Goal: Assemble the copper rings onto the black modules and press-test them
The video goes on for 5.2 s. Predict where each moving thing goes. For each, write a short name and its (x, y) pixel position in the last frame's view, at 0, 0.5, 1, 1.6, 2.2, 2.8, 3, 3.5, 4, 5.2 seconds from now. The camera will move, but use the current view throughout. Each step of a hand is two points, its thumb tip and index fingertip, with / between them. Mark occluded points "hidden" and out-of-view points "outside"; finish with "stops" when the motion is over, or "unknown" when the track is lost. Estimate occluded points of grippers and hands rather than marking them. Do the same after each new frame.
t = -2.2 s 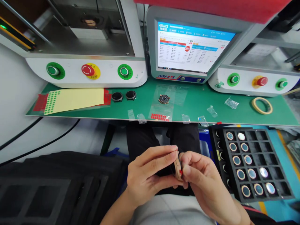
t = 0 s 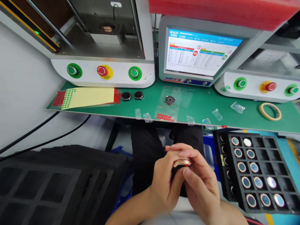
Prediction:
black watch module with copper ring: (181, 164) (183, 165) (183, 167) (183, 175) (180, 164) (191, 105) stops
left hand: (185, 169)/(191, 159) (186, 170)/(192, 159) (186, 172)/(194, 159) (180, 157)/(190, 166) (181, 147)/(187, 151) (190, 104)/(191, 101) (188, 102)/(188, 100) (162, 127)/(166, 117) (163, 126)/(166, 118) (164, 126)/(165, 118)
right hand: (186, 167)/(182, 159) (187, 162)/(183, 157) (190, 160)/(185, 160) (179, 196)/(201, 176) (179, 181)/(191, 166) (198, 131)/(197, 130) (193, 125)/(192, 124) (172, 117)/(169, 118) (171, 117)/(170, 120) (172, 116)/(171, 120)

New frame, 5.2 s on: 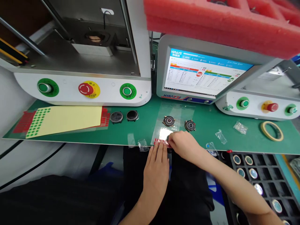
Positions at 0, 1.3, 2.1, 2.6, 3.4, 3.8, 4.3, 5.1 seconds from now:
black watch module with copper ring: (169, 121) (192, 217) outside outside outside outside outside outside
small red sticker: hidden (210, 183) outside outside outside outside outside outside
left hand: (165, 156)/(165, 144) outside/(205, 222) outside outside outside outside outside outside
right hand: (173, 141)/(173, 147) (220, 212)/(209, 180) outside outside outside outside outside outside

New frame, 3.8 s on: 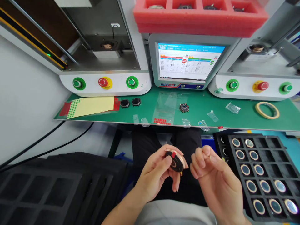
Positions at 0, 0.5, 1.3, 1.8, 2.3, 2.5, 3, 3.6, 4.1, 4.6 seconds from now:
black watch module with copper ring: (174, 161) (174, 164) (179, 166) (185, 168) (178, 160) (175, 164) (180, 173) (177, 163) (197, 139) (198, 136)
small red sticker: (173, 154) (176, 158) (181, 165) (180, 161) (179, 157) (173, 152) hidden hidden hidden hidden
left hand: (172, 158)/(183, 157) (175, 157)/(181, 165) (179, 169)/(187, 164) (184, 172)/(194, 161) (178, 157)/(186, 155) (174, 149)/(183, 165) (178, 152)/(187, 180) (180, 147)/(183, 166) (185, 112)/(187, 111) (182, 113)/(187, 109)
right hand: (209, 154)/(209, 162) (206, 160)/(206, 166) (182, 166)/(173, 152) (188, 164)/(179, 162) (186, 154)/(172, 149) (176, 181)/(190, 146) (180, 186)/(199, 160) (176, 178)/(193, 160) (193, 150)/(212, 134) (196, 145)/(209, 129)

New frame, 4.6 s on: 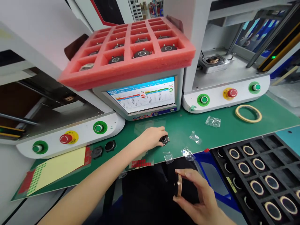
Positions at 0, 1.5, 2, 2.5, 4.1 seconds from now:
black watch module with copper ring: (164, 139) (156, 130) (156, 130) (156, 130) (68, 98)
black watch module with copper ring: (178, 186) (171, 127) stops
black watch module with copper ring: hidden hidden hidden (117, 142) (141, 145)
black watch module with copper ring: (212, 60) hidden hidden (219, 107) (194, 126)
right hand: (180, 198)/(186, 176) (236, 43)/(234, 61) unknown

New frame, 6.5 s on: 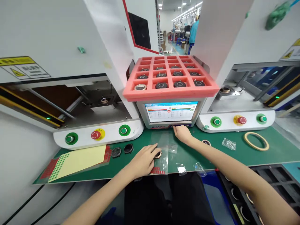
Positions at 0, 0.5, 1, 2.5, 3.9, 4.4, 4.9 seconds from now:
black watch module with copper ring: (157, 153) (159, 158) outside outside (160, 141) hidden hidden
left hand: (153, 160)/(162, 153) (156, 158)/(163, 153) outside outside (164, 149)/(169, 140) unknown
right hand: (171, 134)/(172, 129) (173, 143)/(174, 149) outside outside unknown

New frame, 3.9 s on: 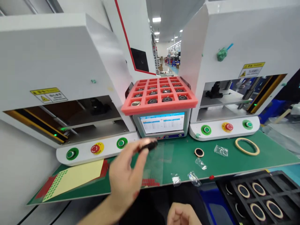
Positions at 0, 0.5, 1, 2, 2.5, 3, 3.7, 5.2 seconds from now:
black watch module with copper ring: (199, 153) (199, 153) (199, 153) (161, 219) outside outside (144, 208) (167, 212)
clear protective film with blue tab: (194, 179) (194, 179) (194, 179) (194, 179) (194, 179) (194, 179) (194, 179) (181, 216)

